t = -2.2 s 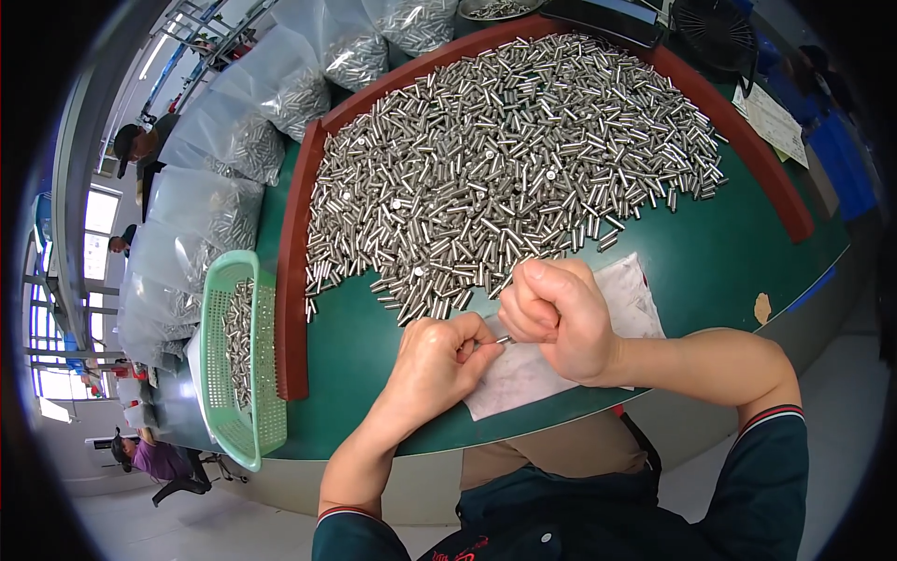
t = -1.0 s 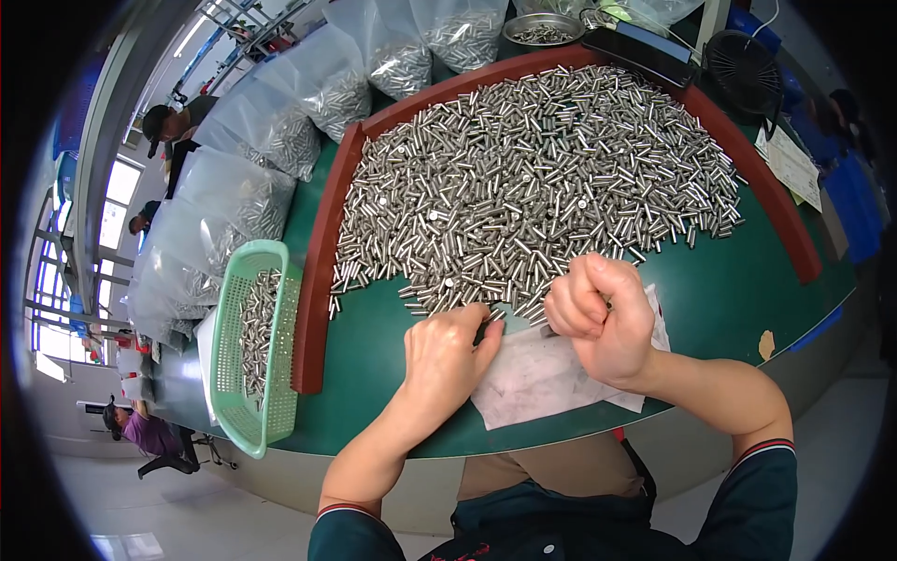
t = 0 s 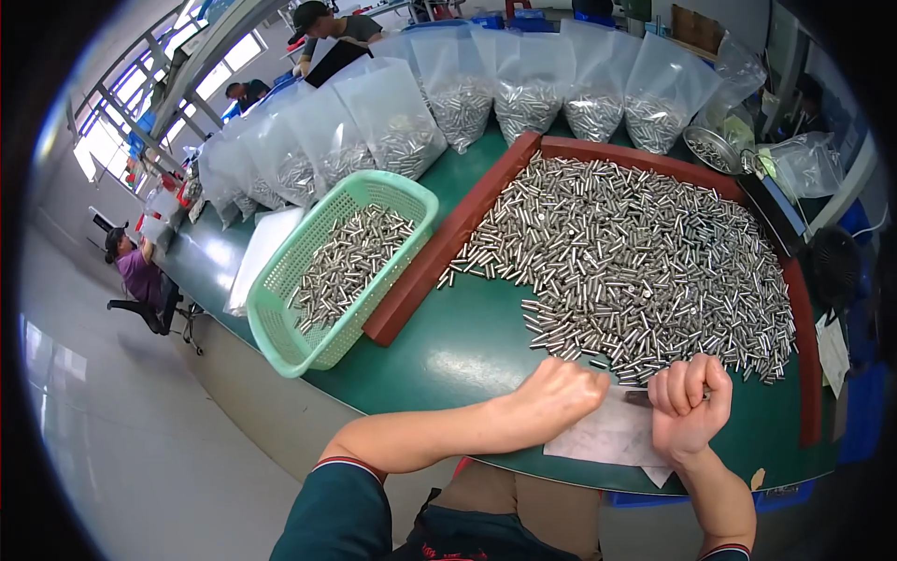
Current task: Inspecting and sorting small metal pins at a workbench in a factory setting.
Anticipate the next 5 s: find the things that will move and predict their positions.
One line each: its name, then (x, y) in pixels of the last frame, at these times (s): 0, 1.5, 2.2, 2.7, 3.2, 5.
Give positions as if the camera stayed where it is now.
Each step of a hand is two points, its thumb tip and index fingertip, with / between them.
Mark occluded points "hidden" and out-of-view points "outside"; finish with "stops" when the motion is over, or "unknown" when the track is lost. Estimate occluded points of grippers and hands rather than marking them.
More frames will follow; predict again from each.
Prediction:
small steel pin: hidden (596, 397) (598, 395) (595, 339) stops
left hand: (585, 392)/(576, 393) (586, 403)/(580, 395) (586, 398)/(575, 398) (598, 344)/(605, 355) (600, 350)/(611, 350) (582, 332)/(592, 345)
right hand: (712, 356)/(695, 400) (671, 352)/(662, 399) (676, 350)/(667, 398) (697, 347)/(684, 394) (698, 346)/(684, 393) (706, 342)/(691, 389)

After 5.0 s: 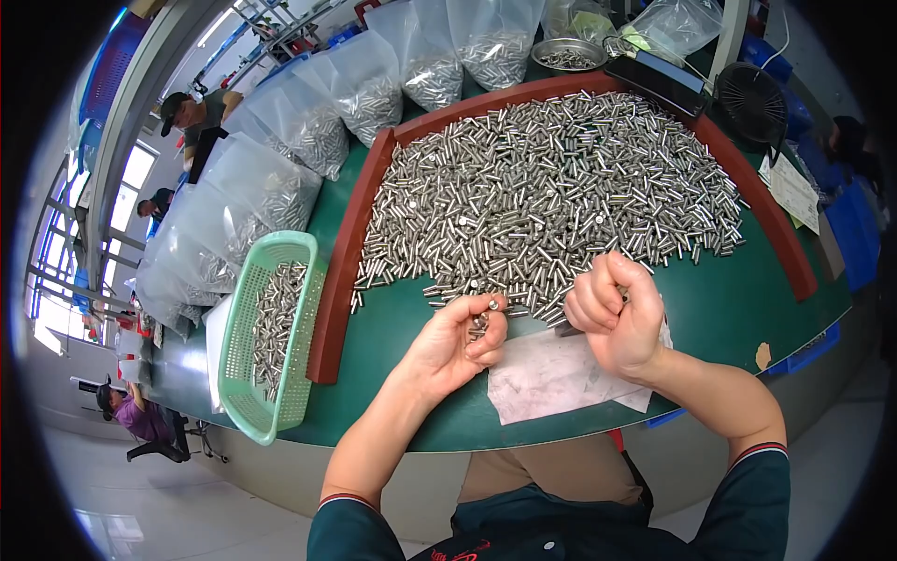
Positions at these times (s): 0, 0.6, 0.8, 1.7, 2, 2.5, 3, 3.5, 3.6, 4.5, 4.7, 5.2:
flat metal scraper blade: (566, 331) hidden hidden hidden (559, 344) (553, 345) (549, 346) hidden hidden hidden (571, 305) (557, 338)
small steel pin: hidden hidden hidden (508, 347) (535, 348) hidden hidden hidden hidden hidden hidden hidden
small steel pin: hidden hidden hidden hidden hidden hidden hidden hidden hidden (515, 319) (539, 339) (535, 348)
left hand: (481, 299)/(497, 307) (222, 293)/(224, 289) (240, 310)/(233, 304) (496, 352)/(492, 346) (522, 354)/(515, 351) unknown
right hand: (609, 253)/(617, 309) (616, 259)/(623, 312) (618, 259)/(621, 312) (611, 261)/(616, 315) (585, 277)/(599, 330) (578, 278)/(590, 330) (574, 281)/(586, 333) (541, 301)/(561, 344) (537, 291)/(558, 335) unknown

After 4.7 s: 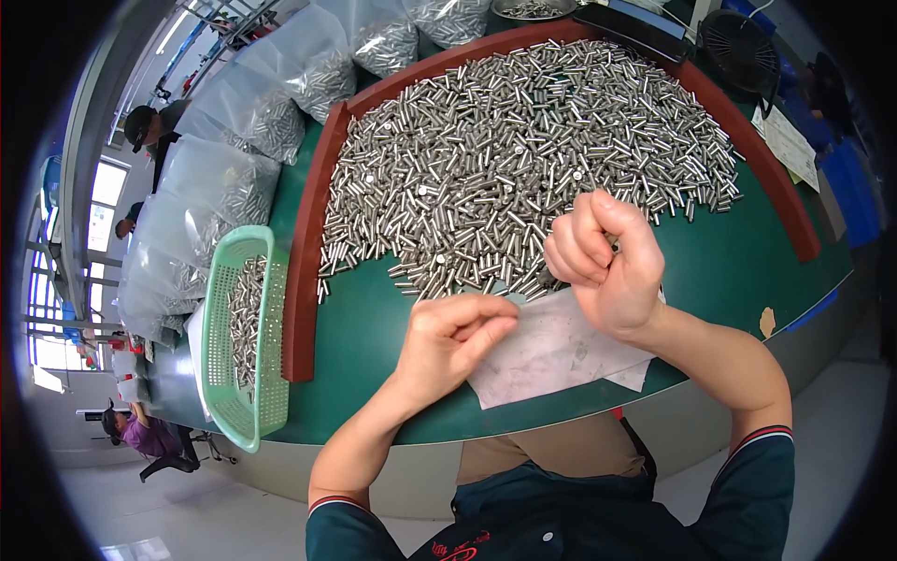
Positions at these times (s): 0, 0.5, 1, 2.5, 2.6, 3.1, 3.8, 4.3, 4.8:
flat metal scraper blade: (549, 280) (535, 321) (529, 322) hidden hidden hidden hidden hidden hidden
small steel pin: (517, 317) (514, 326) (516, 326) (500, 299) (491, 304) (502, 322) (509, 326) (461, 302) (402, 271)
left hand: (506, 326)/(504, 316) (504, 336)/(496, 331) (505, 335)/(495, 335) (490, 308)/(484, 304) (482, 304)/(484, 304) (490, 324)/(487, 322) (500, 334)/(491, 332) (500, 329)/(492, 332) (392, 266)/(401, 269)
right hand: (594, 192)/(605, 258) (561, 239)/(580, 302) (556, 245)/(574, 304) (593, 205)/(604, 270) (593, 208)/(605, 272) (581, 219)/(597, 284) (548, 254)/(567, 312) (517, 275)/(545, 324) (584, 213)/(597, 279)

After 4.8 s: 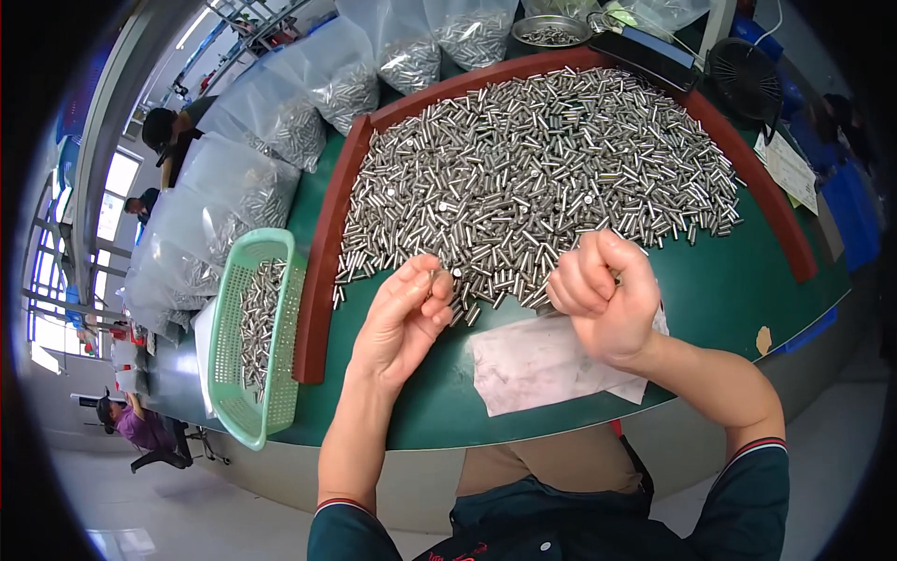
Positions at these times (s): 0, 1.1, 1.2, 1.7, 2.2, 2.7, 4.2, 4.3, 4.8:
small steel pin: hidden (498, 346) (518, 336) (518, 339) (517, 339) hidden hidden hidden hidden
small steel pin: hidden hidden hidden hidden hidden hidden (496, 312) (505, 331) (505, 335)
left hand: (422, 272)/(430, 276) (490, 353)/(482, 351) (511, 345)/(502, 341) (508, 347)/(501, 347) (506, 348)/(499, 347) (511, 343)/(509, 336) (483, 322)/(477, 312) (491, 335)/(490, 327) (507, 347)/(487, 341)
right hand: (600, 233)/(609, 292) (539, 274)/(560, 320) (564, 259)/(585, 310) (556, 269)/(575, 320) (553, 270)/(569, 323) (524, 293)/(537, 330) (543, 266)/(564, 316) (541, 267)/(564, 316) unknown

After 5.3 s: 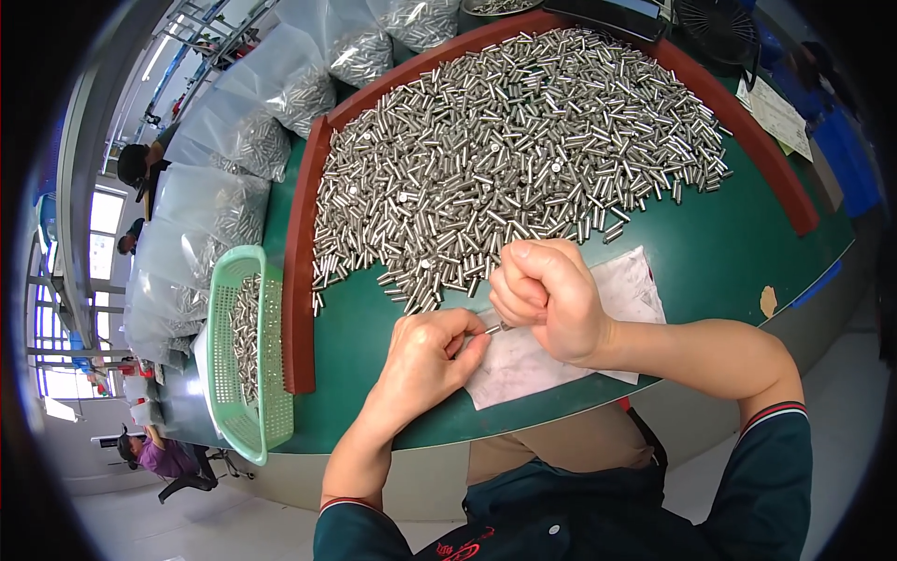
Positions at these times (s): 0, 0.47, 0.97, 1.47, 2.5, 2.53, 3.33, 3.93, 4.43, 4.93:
small steel pin: (492, 330) (492, 330) (477, 318) hidden hidden hidden hidden hidden hidden hidden
small steel pin: hidden hidden hidden hidden (484, 311) (489, 319) (499, 328) (493, 325) (458, 298) hidden
left hand: (477, 340)/(473, 337) (476, 342)/(473, 341) (463, 327)/(459, 327) (412, 284)/(436, 281) (468, 322)/(464, 316) (472, 327)/(468, 322) (484, 340)/(476, 341) (481, 330)/(472, 333) (448, 297)/(473, 283) (440, 291)/(434, 298)
right hand: (512, 246)/(545, 300) (505, 258)/(539, 308) (499, 264)/(535, 311) (502, 259)/(534, 308) (521, 239)/(551, 292) (521, 239)/(550, 293) (523, 252)/(551, 307) (506, 270)/(536, 318) (511, 260)/(541, 307) (511, 256)/(544, 306)

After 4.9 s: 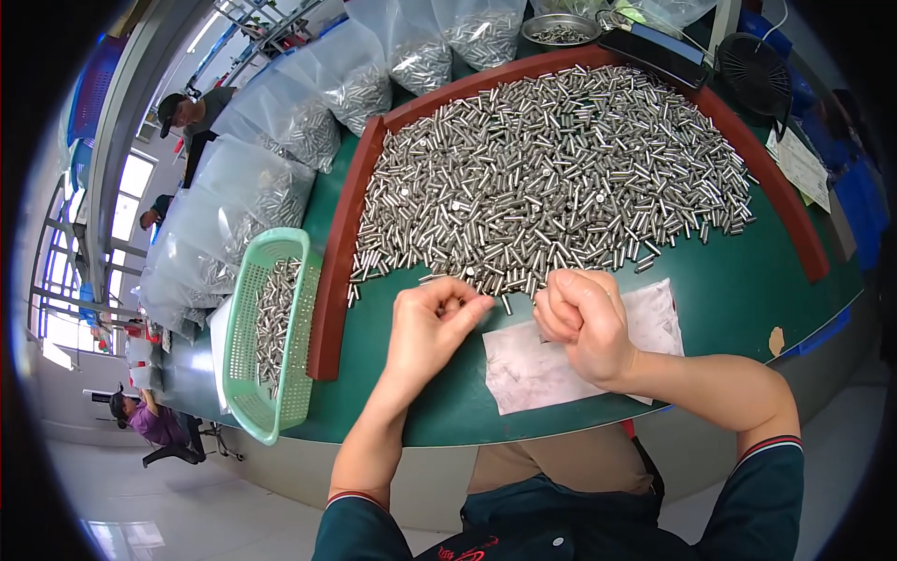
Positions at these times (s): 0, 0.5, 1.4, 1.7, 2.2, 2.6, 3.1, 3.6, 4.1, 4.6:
small steel pin: hidden (527, 339) (523, 333) (521, 330) (489, 300) hidden hidden hidden hidden hidden
small steel pin: hidden hidden hidden hidden hidden hidden (528, 341) (528, 342) (512, 327) (490, 307)
left hand: (479, 299)/(472, 305) (513, 343)/(505, 342) (515, 343)/(505, 347) (510, 333)/(502, 335) (474, 292)/(497, 292) (463, 323)/(452, 318) (515, 347)/(508, 345) (515, 349)/(506, 348) (517, 348)/(508, 347) (480, 304)/(491, 306)
right hand: (555, 274)/(578, 322) (556, 276)/(577, 323) (548, 288)/(567, 334) (546, 285)/(565, 331) (550, 280)/(571, 326) (551, 279)/(572, 325) (563, 273)/(580, 322) (560, 279)/(581, 327) (535, 303)/(562, 342) (550, 292)/(573, 335)

